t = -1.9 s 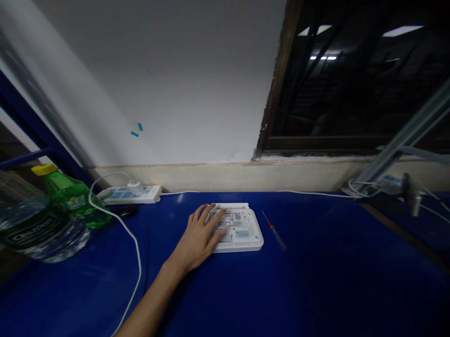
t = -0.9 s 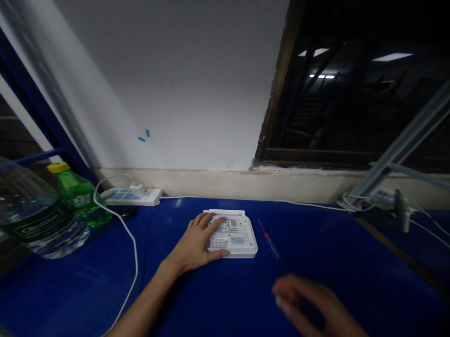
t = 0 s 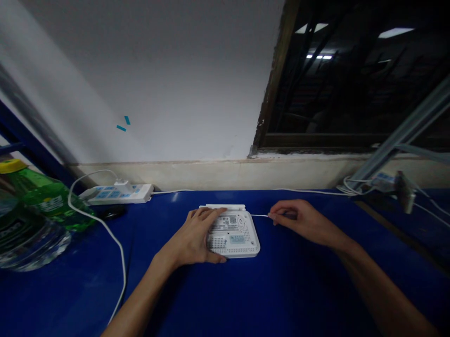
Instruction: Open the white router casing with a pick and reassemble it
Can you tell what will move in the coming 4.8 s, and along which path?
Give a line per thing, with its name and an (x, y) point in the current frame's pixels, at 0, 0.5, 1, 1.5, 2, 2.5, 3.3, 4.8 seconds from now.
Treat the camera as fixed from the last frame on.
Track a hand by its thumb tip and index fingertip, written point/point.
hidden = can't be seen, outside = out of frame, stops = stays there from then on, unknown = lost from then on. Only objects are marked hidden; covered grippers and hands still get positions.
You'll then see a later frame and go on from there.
small screwdriver with clear and red handle: (275, 216) (250, 207) hidden hidden hidden hidden hidden hidden
left hand: (222, 263)/(227, 209) (222, 273)/(224, 210) (231, 272)/(228, 214) (234, 268)/(230, 213) stops
right hand: (270, 215)/(269, 218) (257, 209)/(253, 213) (239, 200)/(237, 201) (245, 207)/(226, 191) (245, 201)/(232, 194) (243, 200)/(244, 196) (240, 204)/(240, 206) (240, 202)/(235, 201)

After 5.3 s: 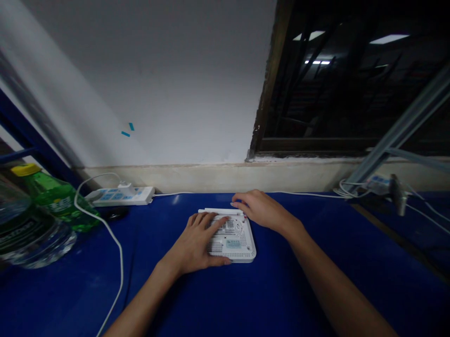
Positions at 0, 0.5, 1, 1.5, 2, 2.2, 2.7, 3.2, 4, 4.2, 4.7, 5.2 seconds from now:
right hand: (234, 203)/(231, 204) (236, 207)/(231, 200) (235, 207)/(230, 197) (238, 209)/(230, 200) (233, 208)/(231, 209) (242, 210)/(225, 198) (244, 213)/(227, 198) (241, 209)/(225, 199) (238, 207)/(225, 204) (233, 210)/(230, 207) (235, 208)/(231, 211) (240, 208)/(227, 205)

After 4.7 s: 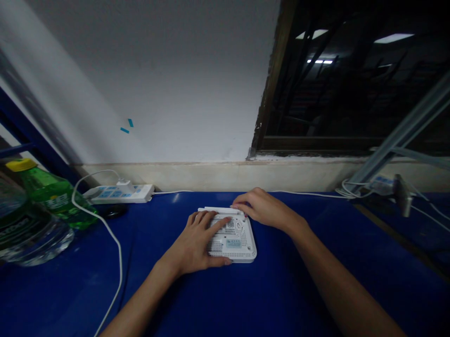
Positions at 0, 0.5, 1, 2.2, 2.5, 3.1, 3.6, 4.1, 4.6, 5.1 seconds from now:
small screwdriver with clear and red handle: hidden hidden (248, 209) (247, 210) (247, 208) (246, 207) (255, 201) (278, 199) (291, 200) (279, 212)
tiny metal screw: hidden hidden hidden hidden hidden hidden (247, 219) (252, 223) (261, 229) hidden
left hand: (230, 267)/(231, 219) (230, 267)/(231, 219) (228, 268)/(231, 215) (222, 265)/(233, 217) (223, 263)/(233, 218) (223, 263)/(233, 217) (237, 229)/(238, 212) (252, 221)/(254, 223) (259, 228)/(262, 227) (240, 264)/(237, 219)
right hand: (236, 207)/(231, 209) (241, 207)/(227, 204) (245, 209)/(228, 199) (243, 210)/(229, 198) (244, 211)/(226, 199) (243, 215)/(229, 200) (253, 204)/(239, 187) (274, 202)/(259, 184) (285, 203)/(271, 184) (272, 213)/(280, 196)

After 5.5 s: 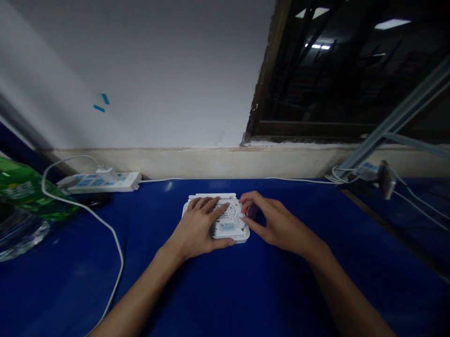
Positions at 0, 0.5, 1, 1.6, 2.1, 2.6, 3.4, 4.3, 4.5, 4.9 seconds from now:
right hand: (245, 220)/(239, 205) (241, 214)/(222, 198) (243, 221)/(227, 204) (239, 215)/(235, 208) (244, 219)/(229, 204) (244, 219)/(229, 204) (241, 218)/(229, 204) (243, 216)/(229, 201) stops

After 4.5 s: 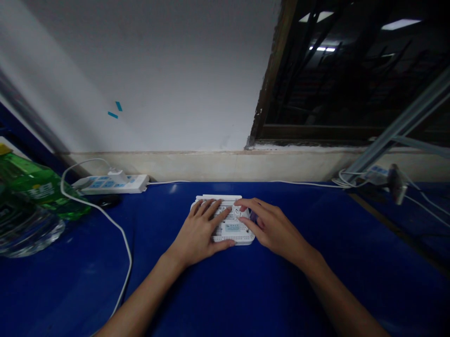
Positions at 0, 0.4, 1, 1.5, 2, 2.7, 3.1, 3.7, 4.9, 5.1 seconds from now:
small screwdriver with clear and red handle: (252, 218) (255, 218) (253, 219) (251, 217) (260, 210) (255, 215) (251, 219) stops
right hand: (245, 219)/(234, 204) (249, 219)/(235, 202) (249, 224)/(238, 204) (253, 226)/(245, 208) (260, 215)/(258, 191) (258, 221)/(250, 202) (253, 227)/(246, 214) (245, 218)/(231, 203) (244, 221)/(232, 204) (248, 219)/(232, 204)

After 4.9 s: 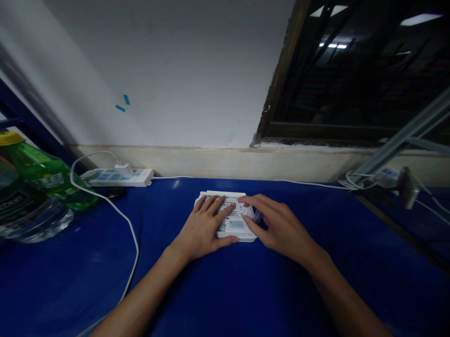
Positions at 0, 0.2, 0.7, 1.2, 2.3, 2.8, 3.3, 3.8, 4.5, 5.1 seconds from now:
small screwdriver with clear and red handle: (257, 217) (258, 216) (256, 217) (256, 212) (265, 209) (279, 199) (303, 193) (302, 195) (302, 195) (298, 197)
tiny metal screw: hidden hidden hidden hidden (254, 228) (263, 219) hidden hidden (278, 221) (278, 221)
left hand: (239, 242)/(236, 206) (239, 242)/(235, 206) (239, 242)/(235, 206) (239, 242)/(235, 206) (238, 241)/(236, 206) (271, 229)/(265, 210) (265, 214)/(271, 219) (267, 214)/(274, 217) (269, 216)/(278, 221) (265, 211)/(273, 210)
right hand: (249, 218)/(237, 200) (253, 216)/(237, 201) (252, 220)/(237, 199) (253, 219)/(244, 194) (260, 216)/(259, 189) (274, 203)/(283, 179) (294, 196)/(301, 178) (294, 197)/(300, 180) (294, 197)/(299, 181) (291, 198)/(296, 181)

